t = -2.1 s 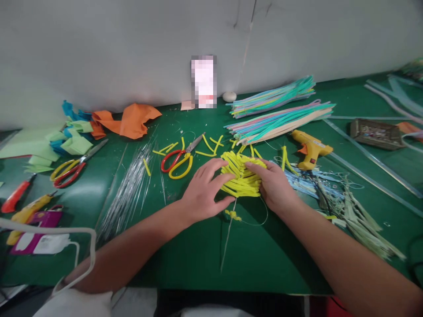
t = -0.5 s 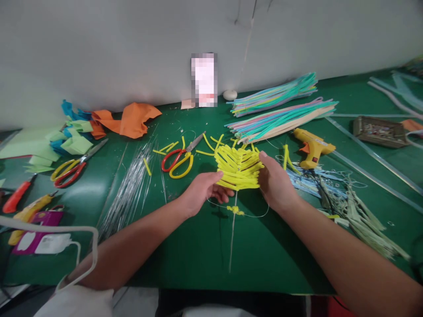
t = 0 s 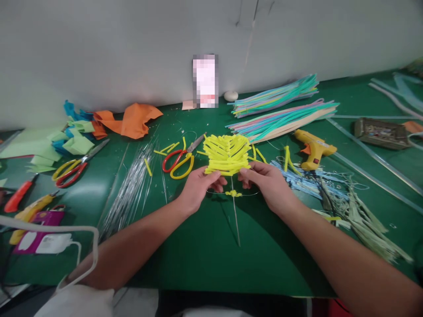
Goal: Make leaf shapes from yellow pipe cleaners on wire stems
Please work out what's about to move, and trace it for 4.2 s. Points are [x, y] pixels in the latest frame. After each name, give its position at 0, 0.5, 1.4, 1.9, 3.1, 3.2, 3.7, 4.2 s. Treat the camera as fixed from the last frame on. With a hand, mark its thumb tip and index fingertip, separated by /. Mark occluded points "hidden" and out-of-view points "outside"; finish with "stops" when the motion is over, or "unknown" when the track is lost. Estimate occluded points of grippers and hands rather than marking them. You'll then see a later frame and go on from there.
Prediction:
yellow pipe cleaner leaf on wire stem: [227, 156] [230, 154] [217, 165] [231, 167] [278, 169] [271, 173] [237, 174] [231, 171]
left hand: [223, 172]/[223, 176] [230, 181]/[224, 166] [239, 188]/[242, 199] [229, 181]/[225, 185] [224, 174]/[219, 163] [231, 175]/[227, 163] [211, 161]/[209, 165] [223, 171]/[221, 164]
right hand: [239, 169]/[241, 177] [262, 174]/[231, 184] [235, 176]/[233, 179] [248, 168]/[250, 170] [251, 168]/[238, 172] [249, 169]/[232, 176] [243, 164]/[229, 169] [244, 164]/[239, 169]

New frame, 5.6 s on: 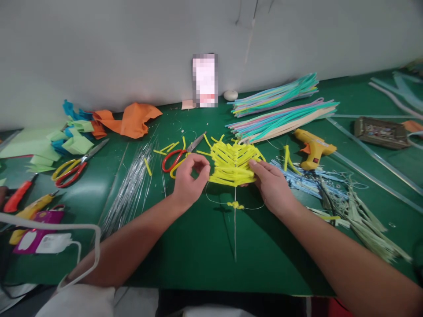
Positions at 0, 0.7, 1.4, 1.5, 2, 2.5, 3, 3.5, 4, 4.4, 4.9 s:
yellow pipe cleaner leaf on wire stem: [235, 166] [240, 167] [241, 171] [242, 171] [250, 161] [263, 153] [274, 148] [272, 149] stops
scissors with red and yellow handles: [182, 156] [182, 156] [182, 156] [182, 156] [184, 156] [192, 164] [205, 178] [208, 175] stops
short yellow pipe cleaner offcut: hidden hidden hidden hidden hidden hidden [268, 161] [270, 156] [263, 154] [256, 162] [257, 163]
left hand: [208, 167]/[209, 166] [224, 170]/[221, 173] [221, 168]/[222, 174] [210, 161]/[214, 165] [181, 167]/[178, 163] unknown
right hand: [248, 160]/[240, 166] [252, 160]/[238, 161] [237, 173]/[230, 170] [238, 173]/[231, 169] [247, 164]/[242, 158] [261, 156]/[257, 150] [268, 153]/[268, 148] [268, 154]/[267, 146] [266, 154]/[264, 141] [257, 161]/[261, 145] [257, 160]/[265, 148]

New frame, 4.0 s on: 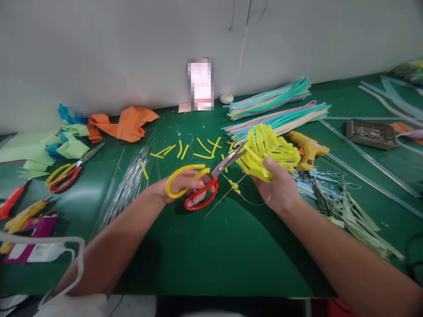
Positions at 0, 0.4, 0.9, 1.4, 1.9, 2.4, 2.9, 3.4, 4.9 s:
yellow pipe cleaner leaf on wire stem: [266, 152] [265, 151] [265, 150] [264, 151] [254, 156] [237, 170] [237, 171] [235, 172] [228, 162]
scissors with red and yellow handles: [205, 178] [205, 178] [206, 180] [203, 192] [188, 161] [182, 164] stops
short yellow pipe cleaner offcut: [257, 157] [251, 165] [252, 166] [252, 164] [248, 172] [235, 197] [171, 143] stops
left hand: [206, 185]/[212, 192] [205, 186]/[212, 191] [211, 194]/[206, 191] [206, 207]/[201, 207] [192, 167]/[181, 166] [236, 201]/[237, 195] [202, 159]/[203, 162] [221, 176]/[214, 178] [220, 172]/[213, 180]
right hand: [261, 157]/[259, 144] [252, 163]/[256, 148] [253, 163]/[260, 150] [256, 161]/[261, 157] [255, 160]/[253, 152] [243, 164]/[231, 164] [247, 162]/[237, 161] [242, 164]/[233, 165] [233, 170]/[235, 184]

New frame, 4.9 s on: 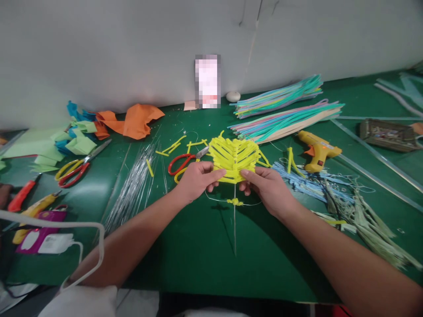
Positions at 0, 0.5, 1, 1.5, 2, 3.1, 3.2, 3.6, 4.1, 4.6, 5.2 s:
yellow pipe cleaner leaf on wire stem: [235, 161] [237, 158] [237, 157] [237, 165] [231, 166] [227, 158] [228, 158] [227, 158] [224, 157] stops
left hand: [226, 171]/[219, 179] [220, 169]/[215, 182] [223, 170]/[219, 177] [243, 188]/[238, 206] [209, 162]/[221, 167] [230, 179]/[225, 181] [233, 183]/[229, 179] [231, 179]/[226, 189] [233, 181]/[229, 186] [230, 178]/[229, 184] [234, 180]/[229, 188]
right hand: [240, 170]/[241, 183] [245, 164]/[247, 185] [250, 165]/[240, 182] [234, 182]/[224, 178] [240, 173]/[245, 173] [232, 187]/[234, 190] [232, 186]/[234, 191] [234, 181]/[233, 190] [240, 170]/[236, 182] [246, 166]/[246, 175] [242, 170]/[243, 180]

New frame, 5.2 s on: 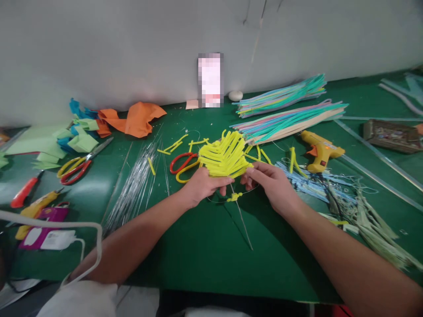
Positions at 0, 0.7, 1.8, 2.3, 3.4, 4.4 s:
yellow pipe cleaner leaf on wire stem: [225, 156] [232, 171] stops
long yellow pipe cleaner: hidden hidden hidden [255, 110] hidden [168, 137]
left hand: [236, 179]/[231, 187] [210, 143]/[206, 146] [233, 117]/[233, 114] [234, 118]/[235, 119] unknown
right hand: [244, 169]/[245, 179] [242, 175]/[252, 183] [246, 172]/[250, 178] [258, 125]/[254, 110] [260, 102]/[255, 96] [241, 175]/[230, 167]

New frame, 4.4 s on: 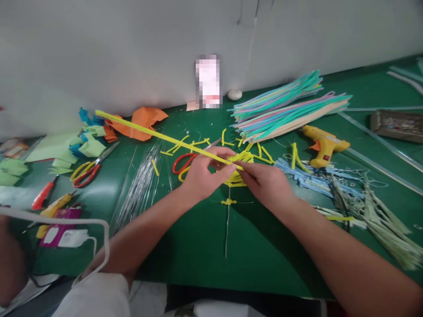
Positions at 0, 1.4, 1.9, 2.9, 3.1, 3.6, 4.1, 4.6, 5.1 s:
yellow pipe cleaner leaf on wire stem: [235, 173] [242, 154] [246, 150] [247, 149] [247, 149] [243, 149] [238, 146] [241, 151] [241, 153]
long yellow pipe cleaner: [169, 138] [169, 152] [188, 158] [200, 159] [202, 160] [198, 163] [195, 163] [190, 161] [192, 155]
left hand: [233, 165]/[237, 155] [205, 155]/[215, 154] [217, 157]/[218, 153] [224, 159]/[222, 152] [226, 160]/[224, 155] [230, 166]/[230, 155] [227, 162]/[224, 154] [231, 169]/[226, 153] [228, 165]/[225, 152]
right hand: [241, 172]/[231, 165] [257, 155]/[260, 152] [261, 155]/[265, 150] [262, 156]/[266, 150] [260, 156]/[264, 151] [254, 157]/[257, 151] [248, 166]/[252, 162] [248, 173]/[245, 170] [255, 172]/[253, 170]

